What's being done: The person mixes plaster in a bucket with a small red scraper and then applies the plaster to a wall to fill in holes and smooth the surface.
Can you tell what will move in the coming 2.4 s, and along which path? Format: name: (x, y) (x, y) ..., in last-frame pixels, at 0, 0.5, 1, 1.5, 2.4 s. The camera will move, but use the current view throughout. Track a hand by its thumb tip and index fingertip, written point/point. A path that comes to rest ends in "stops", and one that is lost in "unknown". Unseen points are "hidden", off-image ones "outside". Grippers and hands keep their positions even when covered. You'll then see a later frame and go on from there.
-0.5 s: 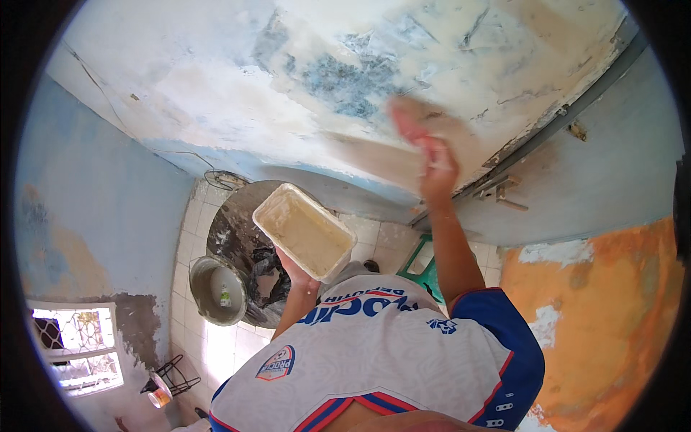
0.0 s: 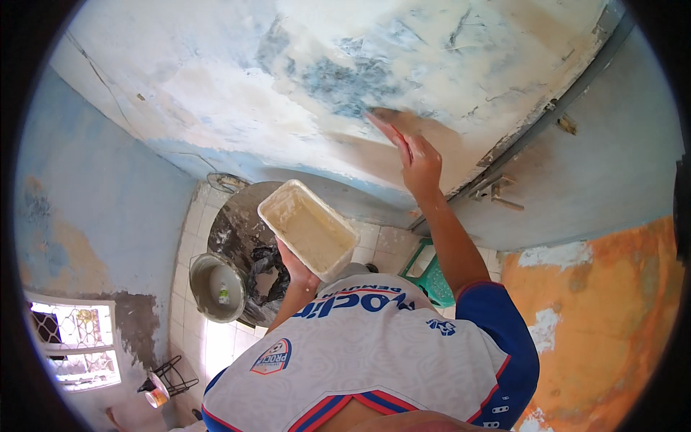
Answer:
red plastic scraper: (387, 129) (376, 123) (395, 102) (446, 104) (466, 100)
white rectangular plaster tub: (309, 229) (307, 229) (294, 240) (294, 259) (296, 257)
left hand: (280, 235)/(301, 216) (279, 238)/(298, 219) (268, 247)/(287, 228) (264, 263)/(284, 246) (266, 260)/(286, 242)
right hand: (409, 136)/(411, 133) (393, 127)/(396, 127) (406, 114)/(412, 116) (441, 119)/(442, 124) (468, 120)/(473, 115)

